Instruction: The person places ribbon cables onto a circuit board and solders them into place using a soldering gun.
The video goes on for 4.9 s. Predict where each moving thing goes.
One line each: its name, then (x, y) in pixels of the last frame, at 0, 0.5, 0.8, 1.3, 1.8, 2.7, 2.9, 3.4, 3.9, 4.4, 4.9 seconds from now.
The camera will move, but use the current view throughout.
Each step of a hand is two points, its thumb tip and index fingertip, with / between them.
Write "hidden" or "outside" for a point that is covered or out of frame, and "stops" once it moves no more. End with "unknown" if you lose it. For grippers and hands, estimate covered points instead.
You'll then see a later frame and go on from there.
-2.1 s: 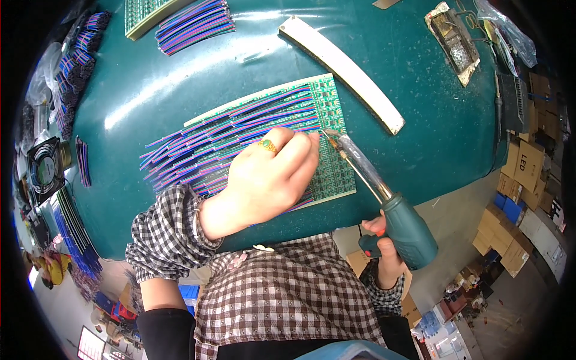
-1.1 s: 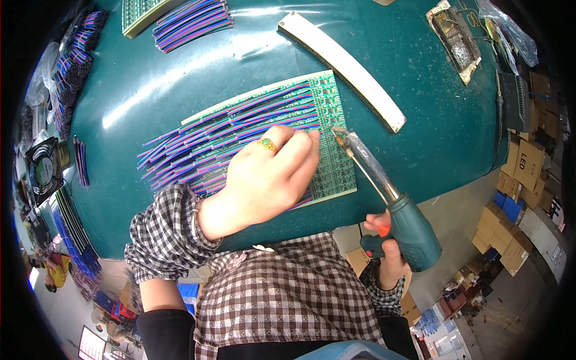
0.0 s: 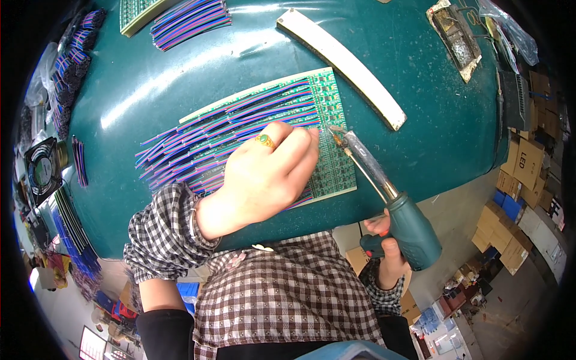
green soldering gun: (403, 211) (403, 212) (399, 212) (398, 211) (403, 213) (401, 212) (400, 212) (399, 212) (398, 212) (413, 209) (437, 189)
blue and pink ribbon cable: (312, 127) (312, 126) (312, 126) (312, 126) (312, 125) (312, 124) (312, 125) (313, 125) (313, 124) (313, 124) (277, 133)
right hand: (383, 243)/(386, 208) (384, 243)/(384, 209) (380, 245)/(383, 208) (378, 242)/(381, 209) (384, 244)/(387, 209) (383, 245)/(385, 209) (381, 245)/(384, 209) (380, 245)/(383, 209) (379, 244)/(383, 209) (400, 242)/(395, 204) (432, 220)/(415, 187)

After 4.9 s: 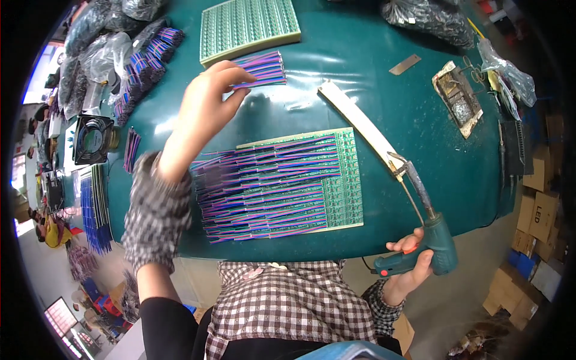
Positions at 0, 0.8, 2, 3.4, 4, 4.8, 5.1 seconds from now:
green soldering gun: (436, 229) (433, 243) (402, 251) stops
blue and pink ribbon cable: (252, 85) (293, 125) (339, 179) stops
left hand: (244, 97)/(251, 85) (290, 130)/(288, 126) (323, 202)/(336, 182) stops
right hand: (430, 255)/(417, 229) (425, 267)/(415, 241) (384, 276)/(389, 249) (383, 277)/(387, 253) stops

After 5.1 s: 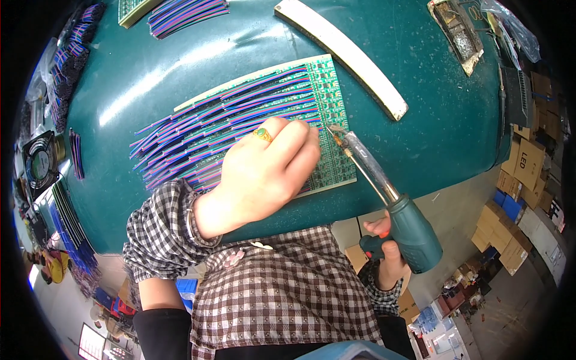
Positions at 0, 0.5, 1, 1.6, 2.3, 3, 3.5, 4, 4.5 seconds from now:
green soldering gun: (403, 213) (403, 214) (402, 214) (401, 214) (399, 214) (412, 210) (436, 182) (436, 188) (437, 188)
blue and pink ribbon cable: (316, 125) (315, 126) (315, 126) (315, 126) (314, 126) (313, 123) (278, 138) stops

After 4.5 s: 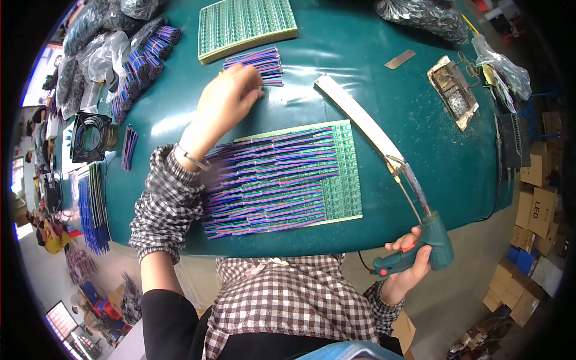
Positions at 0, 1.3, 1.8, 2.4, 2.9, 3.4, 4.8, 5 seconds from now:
green soldering gun: (433, 227) (433, 242) (411, 250) (398, 250) stops
blue and pink ribbon cable: (261, 89) (336, 175) stops
left hand: (259, 92)/(254, 87) (316, 203)/(336, 179) (319, 201)/(334, 180) stops
right hand: (430, 248)/(415, 228) (426, 266)/(414, 241) (399, 275)/(397, 248) (381, 274)/(386, 249) stops

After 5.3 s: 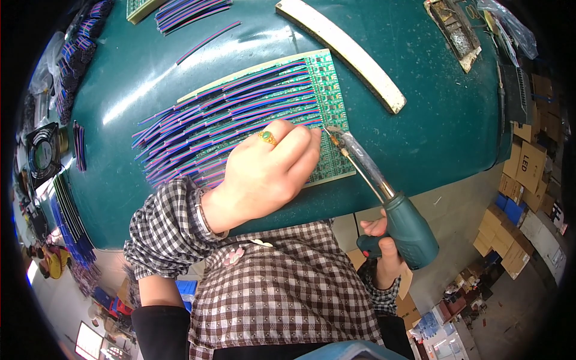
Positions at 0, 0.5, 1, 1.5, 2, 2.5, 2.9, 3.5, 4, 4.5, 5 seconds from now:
green soldering gun: (399, 211) (404, 210) (401, 212) (400, 212) (398, 212) (404, 213) (402, 213) (399, 212) (398, 212) (406, 213) (439, 191)
blue and pink ribbon cable: (318, 127) (318, 127) (319, 127) (319, 127) (319, 127) (318, 126) (318, 127) (318, 127) (318, 127) (319, 128) (286, 144)
left hand: (300, 160)/(313, 134) (301, 161)/(314, 134) (301, 160)/(314, 134) (302, 156)/(315, 133) (303, 156)/(315, 135) (302, 157)/(315, 135) (301, 158)/(314, 135) (302, 159)/(316, 135) (302, 159)/(316, 135) (303, 159)/(315, 135) (272, 206)/(301, 174)
right hand: (380, 241)/(382, 208) (385, 242)/(387, 207) (383, 244)/(384, 208) (382, 244)/(386, 208) (380, 242)/(383, 209) (386, 245)/(388, 208) (385, 247)/(385, 208) (381, 245)/(385, 209) (379, 244)/(383, 208) (388, 246)/(389, 208) (437, 222)/(415, 185)

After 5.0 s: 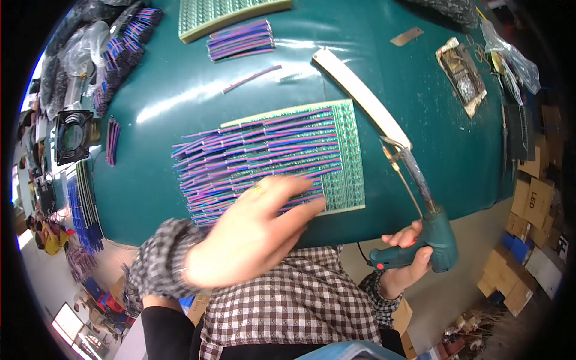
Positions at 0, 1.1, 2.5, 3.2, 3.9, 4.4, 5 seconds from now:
green soldering gun: (436, 225) (435, 236) (398, 244) stops
blue and pink ribbon cable: (252, 77) (336, 166) (339, 171) stops
left hand: (293, 224)/(321, 200) (313, 191)/(338, 171) (317, 197)/(335, 177) (323, 195)/(335, 178) (323, 194)/(335, 178) (326, 190)/(335, 179) (328, 190)/(335, 180)
right hand: (432, 252)/(415, 220) (428, 264)/(415, 233) (379, 270)/(384, 241) stops

